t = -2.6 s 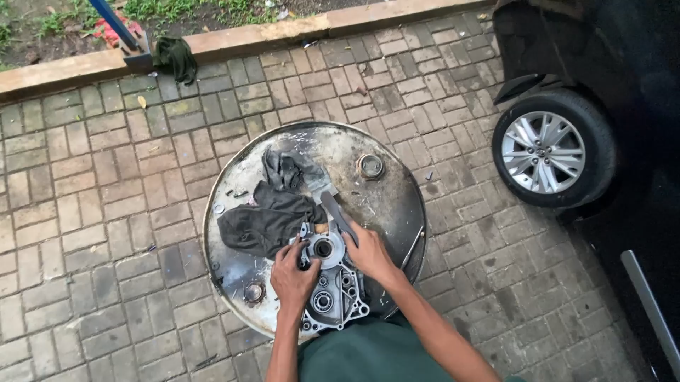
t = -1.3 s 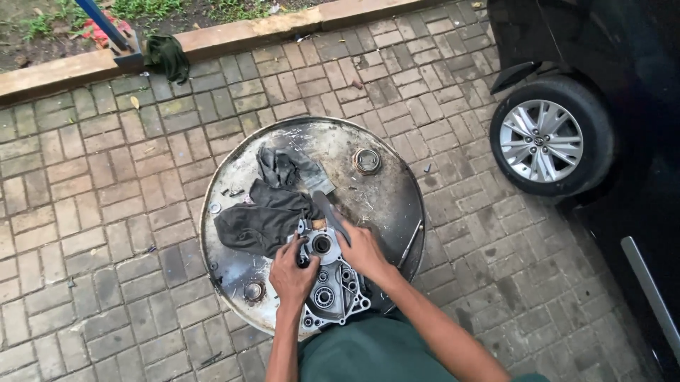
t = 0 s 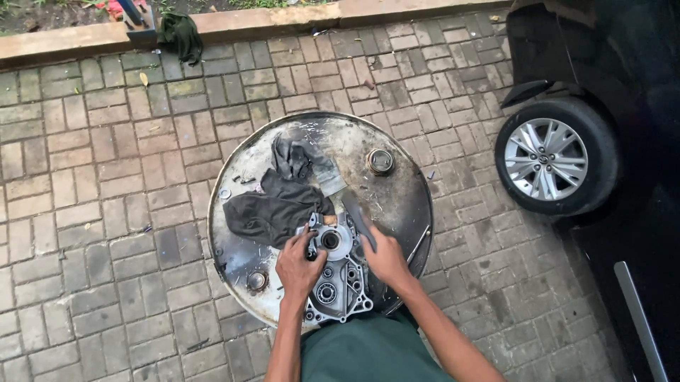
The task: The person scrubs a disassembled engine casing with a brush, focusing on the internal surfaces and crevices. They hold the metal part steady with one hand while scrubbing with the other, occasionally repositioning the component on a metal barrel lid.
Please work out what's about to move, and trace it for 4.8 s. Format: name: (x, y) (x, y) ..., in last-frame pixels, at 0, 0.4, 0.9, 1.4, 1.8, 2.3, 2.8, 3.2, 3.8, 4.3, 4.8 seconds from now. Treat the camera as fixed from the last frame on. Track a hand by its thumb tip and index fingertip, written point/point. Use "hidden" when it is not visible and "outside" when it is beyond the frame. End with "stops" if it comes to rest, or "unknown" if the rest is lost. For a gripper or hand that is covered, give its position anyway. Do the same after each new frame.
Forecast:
dark scrub brush: (358, 218) (358, 219) (375, 242) (377, 226) (374, 218) (375, 218) (375, 218) (368, 205) (365, 206) (366, 191) (352, 186)
right hand: (361, 239)/(363, 222) (365, 239)/(364, 216) (378, 255)/(376, 235) (376, 239)/(384, 219) (373, 233)/(376, 218) (373, 232)/(378, 220) (369, 235)/(373, 220) (363, 219)/(369, 209) (361, 218)/(367, 204) (359, 204)/(365, 189) (347, 203)/(354, 189)

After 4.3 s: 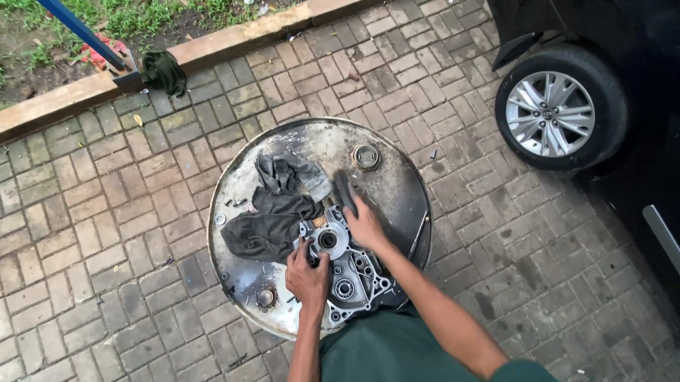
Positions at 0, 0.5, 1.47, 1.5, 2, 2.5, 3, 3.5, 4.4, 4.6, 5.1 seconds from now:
dark scrub brush: (346, 194) (332, 192) (349, 208) (349, 203) (348, 194) (345, 201) (346, 204) (349, 204) (367, 226) (363, 216) (362, 211)
right hand: (340, 209)/(347, 192) (330, 210)/(336, 194) (346, 221)/(349, 205) (346, 218)/(349, 202) (344, 207)/(349, 192) (342, 217)/(348, 196) (345, 221)/(350, 200) (347, 218)/(352, 198) (372, 238)/(371, 221) (369, 228)/(367, 210) (364, 224)/(363, 209)

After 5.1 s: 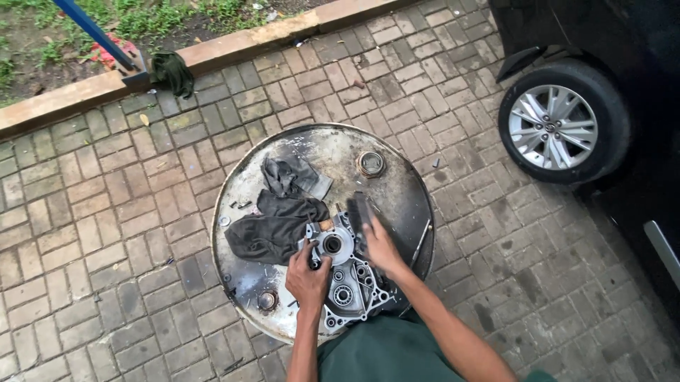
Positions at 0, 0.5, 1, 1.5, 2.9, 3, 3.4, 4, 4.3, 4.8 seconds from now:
dark scrub brush: (363, 215) (362, 220) (354, 212) (345, 194) (351, 206) (353, 212) (363, 219) (384, 212) (365, 220) (382, 226)
right hand: (365, 228)/(364, 212) (360, 233)/(363, 220) (353, 223)/(349, 198) (347, 209)/(340, 188) (351, 222)/(350, 196) (356, 230)/(355, 203) (360, 231)/(362, 215) (384, 231)/(387, 207) (369, 238)/(368, 213) (390, 247)/(393, 223)

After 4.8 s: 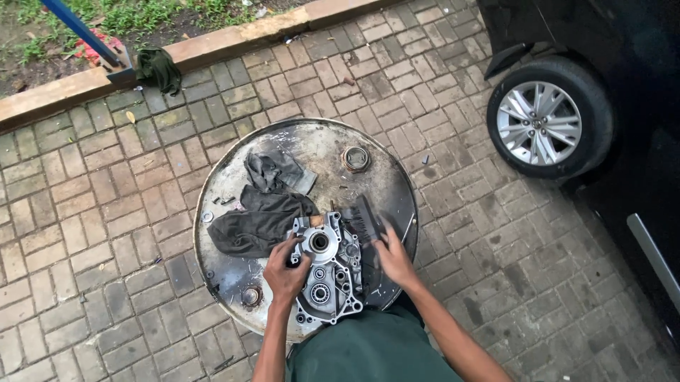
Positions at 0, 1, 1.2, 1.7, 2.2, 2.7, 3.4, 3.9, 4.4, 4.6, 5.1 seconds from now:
dark scrub brush: (369, 221) (363, 212) (365, 212) (357, 209) (354, 205) (357, 207) (378, 227) (350, 229) (342, 227) (345, 254) (342, 248)
left hand: (303, 256)/(302, 241) (308, 253)/(307, 239) (310, 254)/(307, 240) (311, 254)/(311, 238) (310, 250)/(309, 235) (312, 248)/(309, 233) (311, 251)/(310, 235) (302, 262)/(275, 240) (291, 265)/(281, 239) (294, 263)/(284, 237) (305, 258)/(291, 240)
right hand: (376, 242)/(379, 218) (373, 222)/(368, 209) (377, 222)/(371, 210) (367, 217)/(362, 209) (359, 216)/(362, 203) (360, 219)/(368, 212) (387, 235)/(385, 221) (352, 243)/(352, 229) (351, 244)/(343, 220) (356, 278)/(348, 256) (353, 264)/(344, 242)

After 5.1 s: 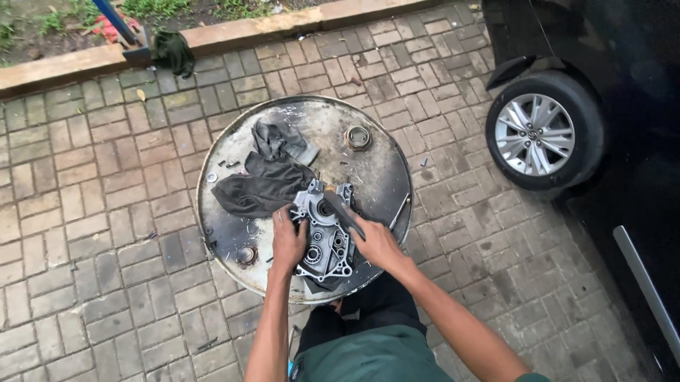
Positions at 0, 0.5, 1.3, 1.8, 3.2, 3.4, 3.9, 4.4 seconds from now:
dark scrub brush: (343, 214) (333, 214) (341, 228) (337, 219) (341, 216) (355, 246) (350, 236) (340, 226)
right hand: (353, 229)/(346, 210) (342, 231)/(336, 213) (351, 254)/(345, 230) (343, 240)/(339, 220) (349, 235)/(345, 214) (364, 271)/(357, 241) (354, 255)/(352, 239) (349, 250)/(348, 234)

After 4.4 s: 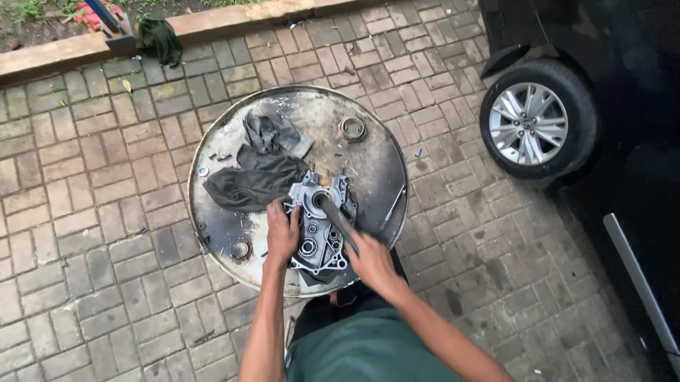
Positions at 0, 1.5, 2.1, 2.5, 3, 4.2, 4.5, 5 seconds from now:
dark scrub brush: (338, 221) (328, 205) (333, 213) (328, 201) (335, 203) (337, 201) (343, 220) (337, 209)
right hand: (347, 245)/(345, 229) (336, 227)/(332, 209) (341, 235)/(335, 212) (337, 224)/(333, 201) (341, 224)/(338, 200) (344, 220)/(343, 206) (350, 241)/(346, 222) (344, 225)/(339, 205)

